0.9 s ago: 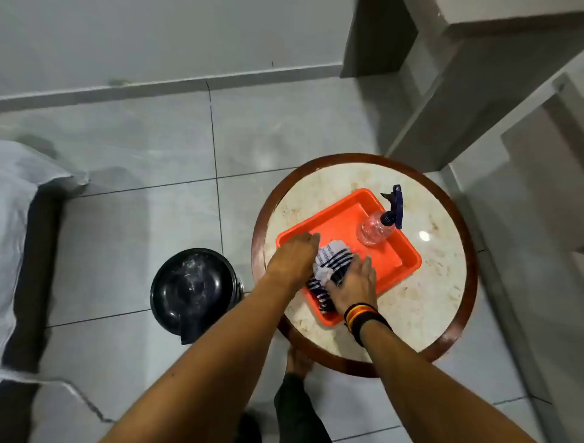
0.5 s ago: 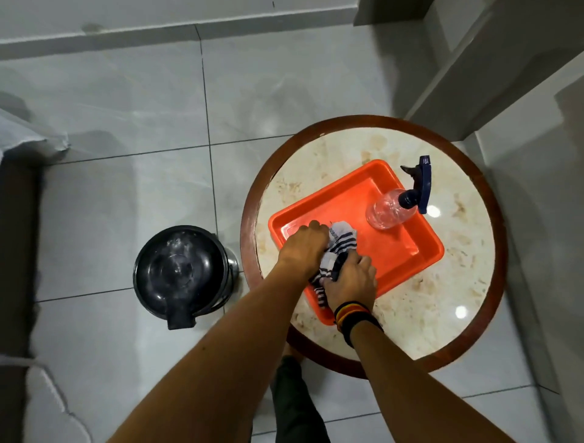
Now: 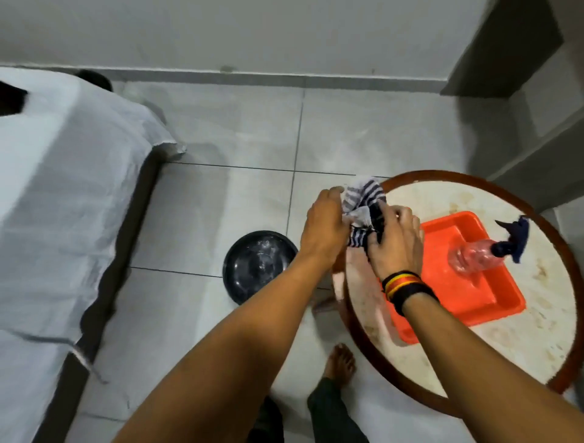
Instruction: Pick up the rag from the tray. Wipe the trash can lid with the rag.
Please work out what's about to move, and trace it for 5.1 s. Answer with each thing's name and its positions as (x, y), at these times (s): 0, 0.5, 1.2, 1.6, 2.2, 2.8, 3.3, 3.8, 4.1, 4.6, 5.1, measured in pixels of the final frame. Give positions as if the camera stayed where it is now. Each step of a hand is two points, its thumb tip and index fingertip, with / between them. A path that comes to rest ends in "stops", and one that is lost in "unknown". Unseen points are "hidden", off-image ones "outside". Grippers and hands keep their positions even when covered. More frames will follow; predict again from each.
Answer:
striped rag: (362, 212) (257, 263) (276, 257) (239, 254) (253, 255) (254, 257) (276, 277) (274, 254) (265, 267) (268, 263) (267, 285)
black round trash can lid: (261, 267) (261, 267) (260, 268) (263, 266) (261, 268) (261, 268) (261, 265) (258, 265) (251, 275) (251, 277) (245, 279)
left hand: (347, 215)/(341, 187) (253, 272)/(248, 255) (273, 304)/(236, 275) (272, 304)/(234, 276) (269, 308)/(237, 276) (273, 306)/(236, 275) (232, 294)/(254, 243) (241, 307)/(248, 244) (254, 314)/(238, 263) (250, 319)/(237, 265) (254, 314)/(227, 271)
right hand: (375, 238)/(379, 204) (275, 269)/(268, 251) (267, 261)/(276, 243) (226, 267)/(223, 258) (243, 264)/(241, 247) (244, 265)/(240, 249) (270, 286)/(269, 269) (271, 260)/(267, 247) (259, 283)/(257, 262) (263, 269)/(262, 253) (266, 301)/(256, 278)

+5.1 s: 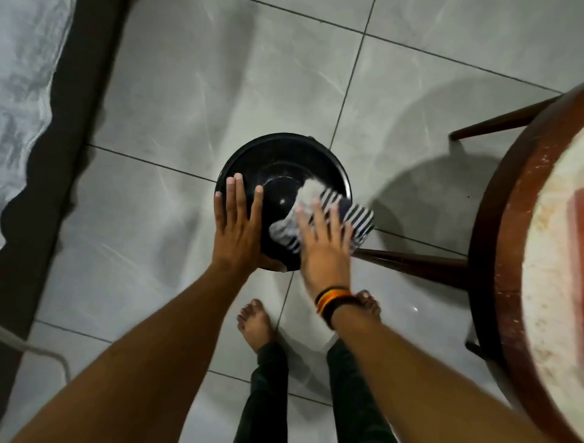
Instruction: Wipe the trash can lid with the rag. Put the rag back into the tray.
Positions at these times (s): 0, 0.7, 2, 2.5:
striped rag: (321, 219) (321, 225) (314, 197) outside
black round trash can lid: (284, 201) (286, 207) (287, 213) (287, 213)
left hand: (293, 262)/(255, 182) (284, 273)/(269, 182) (298, 194)/(289, 202) outside
right hand: (314, 244)/(304, 204) (333, 222)/(345, 212) (331, 206)/(339, 199) outside

